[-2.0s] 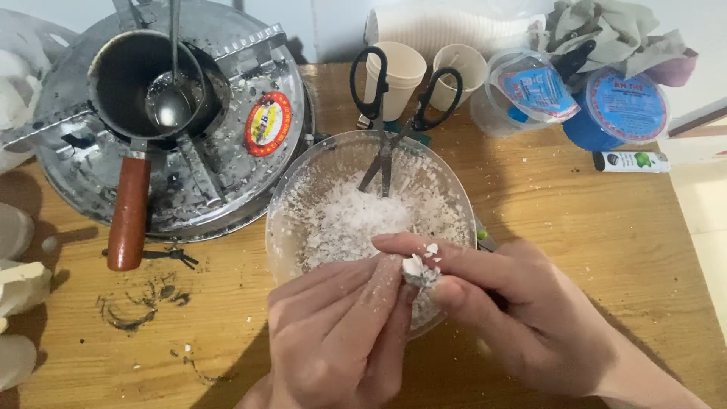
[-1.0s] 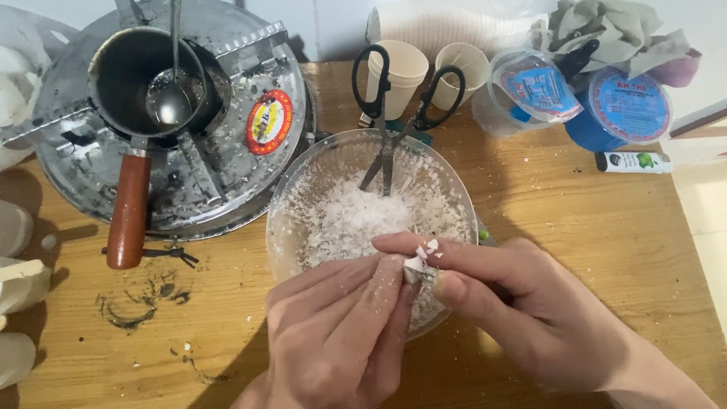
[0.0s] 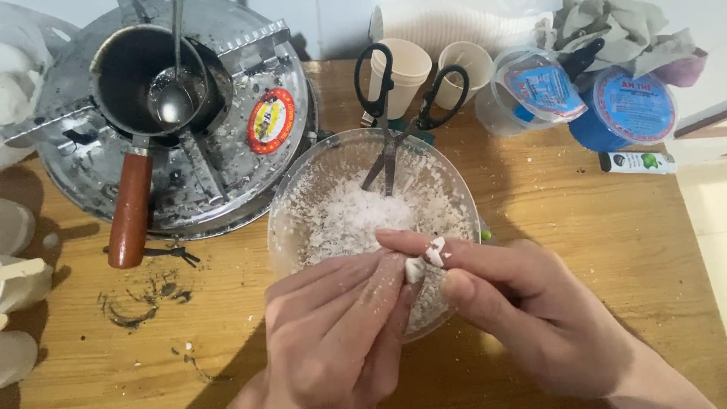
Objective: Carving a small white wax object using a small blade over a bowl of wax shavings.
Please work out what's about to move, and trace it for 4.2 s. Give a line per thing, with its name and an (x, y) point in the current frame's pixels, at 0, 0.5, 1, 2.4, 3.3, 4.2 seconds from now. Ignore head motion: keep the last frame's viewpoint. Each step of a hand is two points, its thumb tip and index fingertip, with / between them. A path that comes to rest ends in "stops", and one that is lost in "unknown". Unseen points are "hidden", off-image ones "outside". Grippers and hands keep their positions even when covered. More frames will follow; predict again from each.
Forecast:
slim metal utility knife: (498, 287) (490, 287) (496, 284) (484, 294) (492, 293) (501, 295)
right hand: (450, 287)/(390, 241) (433, 276)/(384, 248) (453, 278)/(385, 234) (433, 286)/(402, 234) (439, 286)/(397, 237) (455, 298)/(399, 242)

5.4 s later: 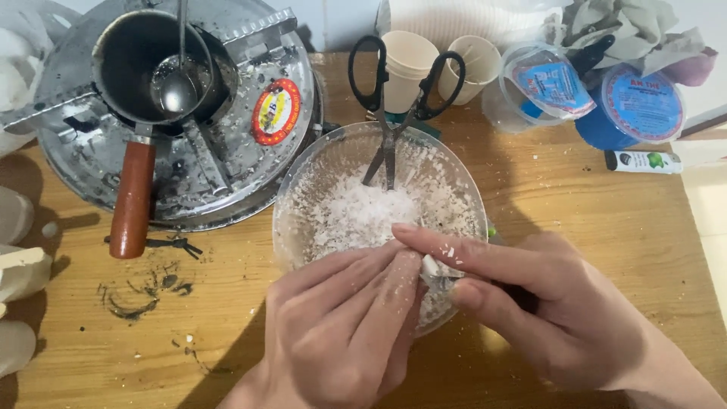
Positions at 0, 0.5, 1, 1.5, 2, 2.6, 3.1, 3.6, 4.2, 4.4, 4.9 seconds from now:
small white wax piece: (431, 269) (435, 272) (421, 270) (430, 269) (432, 275) (436, 278) (423, 254) (417, 246) (417, 257) (419, 249) (416, 244)
slim metal utility knife: (509, 291) (511, 294) (499, 293) (514, 277) (508, 289) (503, 275) (512, 277) (509, 271) (500, 290) (506, 282) (498, 284)
left hand: (422, 278)/(420, 260) (423, 287)/(422, 267) (422, 286)/(420, 271) (426, 285)/(423, 265) (424, 296)/(428, 276) (429, 292)/(428, 271) (419, 271)/(413, 249) (418, 267)/(412, 237) (416, 269)/(403, 248) (416, 258)/(404, 240) (407, 256)/(398, 239)
right hand: (460, 289)/(406, 229) (462, 294)/(407, 228) (446, 285)/(401, 232) (474, 276)/(402, 231) (457, 286)/(401, 236) (453, 263)/(398, 262) (459, 274)/(414, 232) (457, 262)/(422, 219) (442, 281)/(405, 222) (451, 272)/(406, 214) (445, 277)/(406, 212)

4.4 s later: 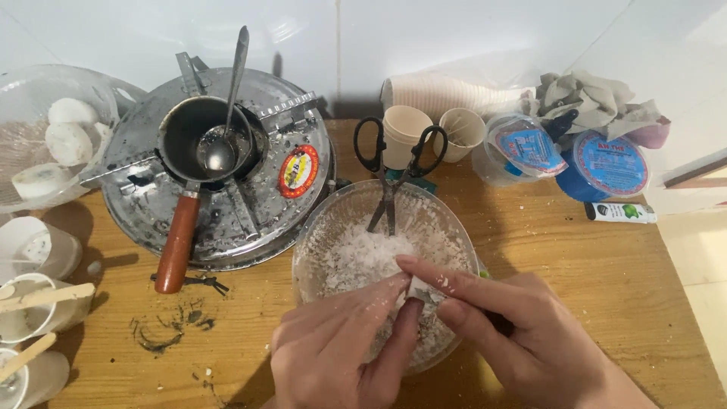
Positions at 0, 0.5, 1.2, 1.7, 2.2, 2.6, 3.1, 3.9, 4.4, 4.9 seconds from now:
small white wax piece: (416, 289) (414, 284) (418, 295) (425, 305) (427, 307) (425, 305) (421, 303) (427, 307) (429, 309) (437, 323)
slim metal utility knife: (491, 318) (485, 320) (484, 321) (494, 327) (498, 314) (497, 325) (486, 323) (493, 322) (498, 317) (508, 329)
left hand: (414, 296)/(403, 281) (406, 295)/(399, 280) (420, 304)/(407, 286) (417, 318)/(412, 294) (423, 319)/(421, 298) (417, 318)/(411, 295) (423, 312)/(413, 300) (419, 317)/(414, 303) (422, 318)/(420, 305) (425, 341)/(422, 311)
right hand: (444, 309)/(406, 259) (439, 314)/(406, 257) (443, 307)/(405, 270) (446, 322)/(406, 273) (456, 308)/(406, 284) (449, 318)/(403, 271) (442, 311)/(406, 281) (448, 317)/(399, 277) (458, 311)/(403, 281) (464, 333)/(405, 290)

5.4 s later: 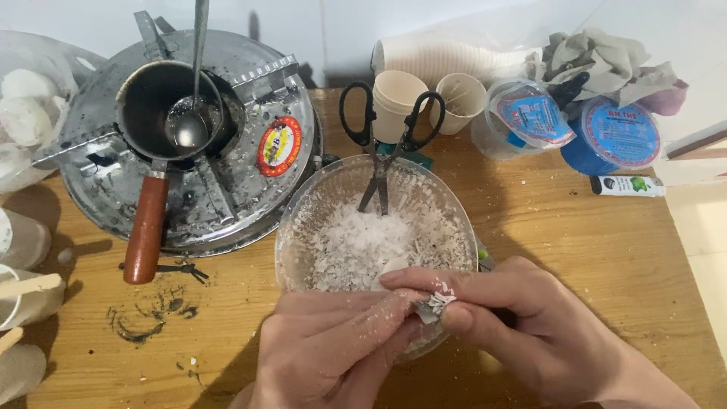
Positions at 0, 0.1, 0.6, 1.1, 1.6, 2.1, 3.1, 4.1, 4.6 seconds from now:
small white wax piece: (426, 311) (428, 310) (409, 282) (404, 271) (407, 274) (416, 296) (425, 294) stops
slim metal utility knife: (500, 314) (499, 312) (506, 300) (495, 309) (488, 296) (483, 310) (504, 298) (502, 297) (506, 312)
left hand: (420, 325)/(409, 308) (423, 322)/(411, 306) (402, 290)/(397, 271) (400, 285)/(399, 264) (396, 285)/(400, 257) (403, 305)/(406, 280) (412, 308)/(415, 285) (410, 315)/(418, 287) (409, 317)/(414, 290)
right hand: (449, 312)/(389, 273) (453, 310)/(393, 274) (465, 303)/(419, 247) (452, 311)/(414, 258) (446, 301)/(415, 248) (435, 310)/(405, 245) (460, 294)/(405, 260) (460, 294)/(399, 265) (458, 311)/(402, 265)

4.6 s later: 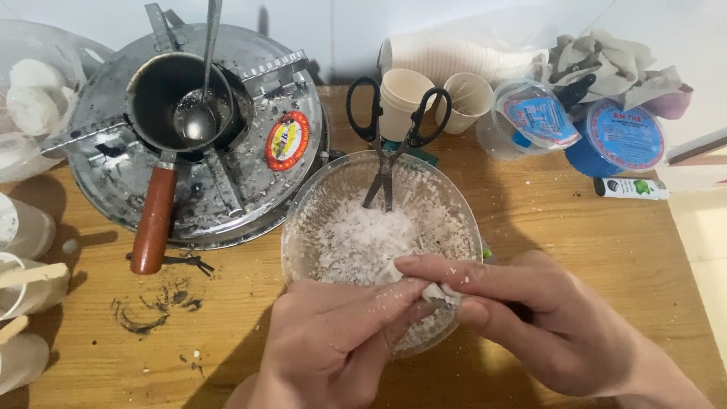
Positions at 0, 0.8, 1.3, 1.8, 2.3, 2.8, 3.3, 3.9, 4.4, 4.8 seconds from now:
small white wax piece: (433, 293) (436, 298) (434, 298) (429, 295) (446, 315) (433, 299) (434, 295) (428, 298) (401, 257) (372, 242)
slim metal utility knife: (511, 307) (512, 296) (509, 304) (500, 303) (517, 315) (502, 304) (505, 295) (496, 297) (473, 264) (451, 245)
left hand: (415, 310)/(421, 283) (425, 314)/(427, 289) (411, 318)/(422, 285) (410, 316)/(417, 288) (431, 330)/(435, 303) (411, 310)/(417, 296) (418, 307)/(424, 290) (409, 309)/(415, 295) (377, 277)/(391, 252) (364, 280)/(359, 244)
right hand: (464, 305)/(408, 260) (474, 292)/(406, 262) (465, 306)/(405, 269) (459, 297)/(399, 262) (476, 324)/(405, 277) (453, 298)/(394, 267) (465, 301)/(411, 274) (449, 293)/(390, 267) (431, 280)/(414, 221) (403, 245)/(409, 230)

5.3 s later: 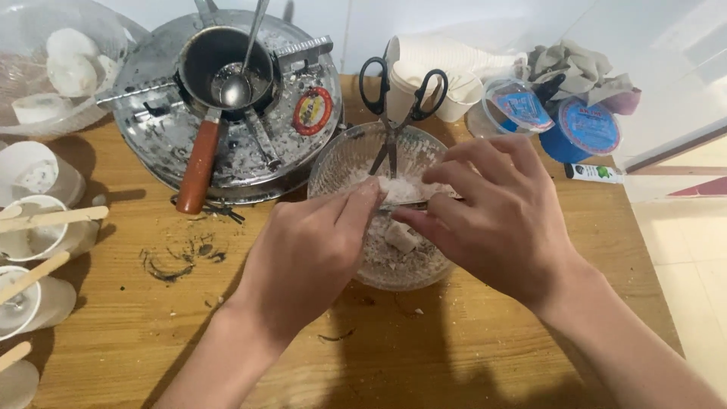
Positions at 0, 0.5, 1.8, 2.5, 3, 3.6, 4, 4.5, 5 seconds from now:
left hand: (371, 208)/(374, 186) (373, 208)/(378, 189) (377, 206)/(377, 188) (386, 212)/(386, 191) (385, 213)/(385, 191) (387, 211)/(386, 194) (379, 207)/(379, 190) (376, 205)/(373, 185) (376, 206)/(373, 186)
right hand: (395, 205)/(432, 205) (451, 319)/(455, 312) (487, 251)/(462, 236) (411, 354)/(395, 319) (485, 385)/(495, 301) (399, 371)/(381, 339) (549, 224)/(452, 211) (433, 156)/(411, 139) (417, 182)/(394, 144)

